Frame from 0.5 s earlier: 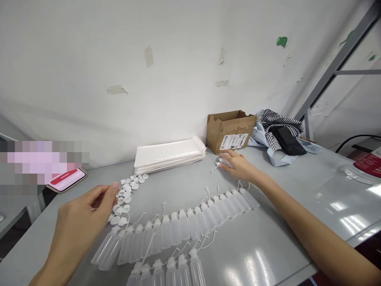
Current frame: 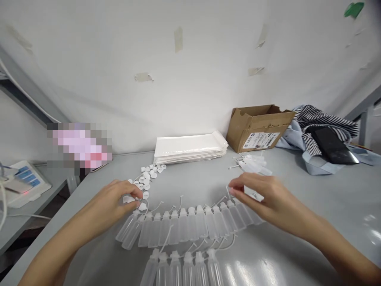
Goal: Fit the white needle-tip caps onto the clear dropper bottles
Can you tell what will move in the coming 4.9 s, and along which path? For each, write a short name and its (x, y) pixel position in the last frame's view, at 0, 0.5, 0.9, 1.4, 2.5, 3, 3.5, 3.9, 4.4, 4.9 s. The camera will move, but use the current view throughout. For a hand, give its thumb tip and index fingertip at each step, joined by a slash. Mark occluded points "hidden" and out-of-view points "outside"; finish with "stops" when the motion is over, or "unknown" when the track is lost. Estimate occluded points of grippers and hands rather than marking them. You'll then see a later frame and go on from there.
clear dropper bottle: (214, 269) (214, 269) (214, 269) (214, 269) (214, 279) (224, 253) (214, 255) (213, 272) (213, 262) (210, 249)
white needle-tip cap: hidden (144, 203) (141, 199) (136, 197) (164, 196) (179, 205) (191, 221) (198, 228) (195, 230) (189, 228)
left hand: (140, 199)/(141, 200) (144, 201)/(144, 203) (144, 199)/(145, 203) (141, 196)/(142, 198) (166, 197)/(166, 202) (185, 208)/(182, 205) (200, 222)/(198, 222) (204, 229)/(204, 224) (200, 234)/(197, 231) (198, 227)/(195, 228)
right hand: (232, 190)/(230, 194) (227, 205)/(226, 208) (225, 208)/(226, 213) (225, 237)/(226, 243) outside/(216, 269) (232, 274)/(215, 231) (226, 273)/(205, 231) outside/(199, 236) (232, 285)/(202, 258) (238, 268)/(210, 268)

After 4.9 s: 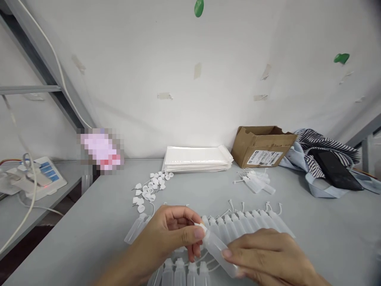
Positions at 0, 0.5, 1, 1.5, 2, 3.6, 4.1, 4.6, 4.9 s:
clear dropper bottle: (220, 251) (218, 228) (223, 229) (223, 231) (223, 229) (233, 255) (233, 242) (274, 171) (264, 181)
white needle-tip cap: (201, 230) (199, 222) (204, 228) (207, 235) (206, 231) hidden (216, 245) hidden hidden
left hand: (211, 229)/(205, 232) (206, 221)/(203, 225) (210, 230)/(206, 230) (202, 238)/(207, 236) (208, 223)/(204, 259) unknown
right hand: (245, 271)/(222, 264) (234, 234)/(217, 232) (231, 236)/(219, 220) (229, 220)/(230, 254) (235, 234)/(225, 239) (227, 240)/(255, 267) (228, 214)/(252, 253) (273, 160)/(280, 173) (263, 174)/(269, 179)

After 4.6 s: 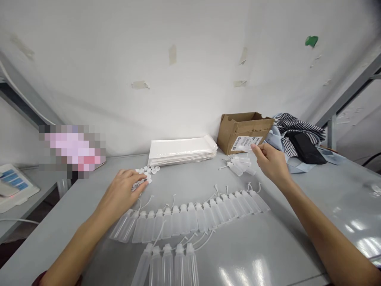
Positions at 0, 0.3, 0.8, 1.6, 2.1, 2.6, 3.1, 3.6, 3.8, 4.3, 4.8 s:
clear dropper bottle: (253, 155) (245, 165) (243, 168) stops
clear dropper bottle: (192, 265) (192, 265) (192, 265) (195, 276) (201, 247) (202, 228) (195, 210) (199, 210) (201, 209) (203, 219) (203, 225)
white needle-tip cap: hidden hidden (151, 184) (152, 180) (184, 225) (184, 216) (179, 211) (185, 216) (187, 214) (187, 219) (188, 224)
left hand: (147, 181)/(147, 180) (151, 183)/(152, 181) (153, 184)/(152, 187) (157, 179)/(154, 179) (187, 231)/(191, 226) (188, 217)/(195, 219) (184, 211)/(187, 216) (189, 218)/(195, 220) (188, 216)/(191, 218) (189, 217)/(190, 225) (187, 226)/(194, 222)
right hand: (252, 145)/(258, 156) (244, 158)/(250, 163) (195, 274)/(196, 233) outside/(193, 255) (208, 285)/(186, 214) (211, 252)/(187, 207) (209, 208)/(194, 203) (210, 203)/(205, 214) (208, 196)/(211, 220) (205, 198)/(213, 236) (199, 221)/(204, 242)

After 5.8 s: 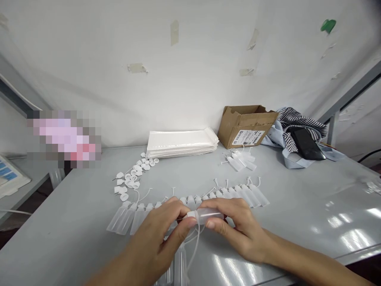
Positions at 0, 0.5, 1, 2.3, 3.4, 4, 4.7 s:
clear dropper bottle: (210, 216) (219, 229) (216, 224) (225, 151) stops
white needle-tip cap: (192, 217) (196, 229) (195, 227) hidden hidden hidden hidden
clear dropper bottle: (180, 267) (180, 267) (180, 267) (180, 267) (181, 263) (193, 236) (193, 237)
white needle-tip cap: hidden hidden hidden (136, 184) (147, 179) (181, 202) (185, 206)
left hand: (192, 217)/(189, 232) (194, 234)/(200, 234) (197, 231)/(201, 225) (135, 182)/(137, 182) (152, 178)/(151, 180) (183, 194)/(185, 211) (186, 197)/(185, 216)
right hand: (206, 220)/(197, 217) (210, 248)/(203, 223) (209, 244)/(204, 236) (206, 208)/(203, 212) outside/(174, 244) (198, 251)/(189, 224) (198, 255)/(189, 239)

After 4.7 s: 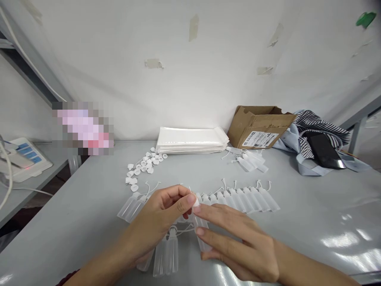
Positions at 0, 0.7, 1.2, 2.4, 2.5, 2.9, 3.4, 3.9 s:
clear dropper bottle: (202, 232) (212, 209) (215, 212) (215, 208) (215, 208) (216, 207) (219, 219) (246, 171)
white needle-tip cap: (195, 202) (195, 199) (200, 208) (202, 206) (202, 206) (198, 205) (205, 217) (233, 165)
left hand: (196, 192)/(194, 211) (198, 196)/(199, 197) (202, 210)/(210, 204) (198, 209)/(209, 214) (197, 209)/(208, 216) (203, 206)/(203, 207) (197, 221)/(208, 216) (156, 166)/(158, 169)
right hand: (207, 250)/(198, 233) (217, 212)/(208, 201) (215, 192)/(211, 204) (211, 196)/(219, 218) (210, 196)/(214, 222) (211, 216)/(204, 205) (213, 204)/(224, 232) (246, 164)/(255, 187)

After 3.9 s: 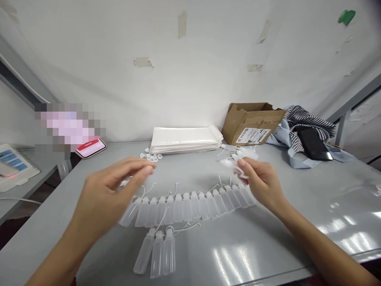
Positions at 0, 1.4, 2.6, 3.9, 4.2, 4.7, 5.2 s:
left hand: (150, 168)/(152, 170) (137, 182)/(120, 198) (131, 176)/(119, 189) (137, 170)/(121, 184) (138, 168)/(124, 183) (138, 167)/(124, 183) (141, 167)/(126, 183)
right hand: (239, 161)/(248, 184) (183, 242)/(179, 224) (163, 273)/(166, 237) (164, 278)/(170, 242) (167, 271)/(172, 244) (167, 268)/(172, 240) (166, 281)/(165, 241)

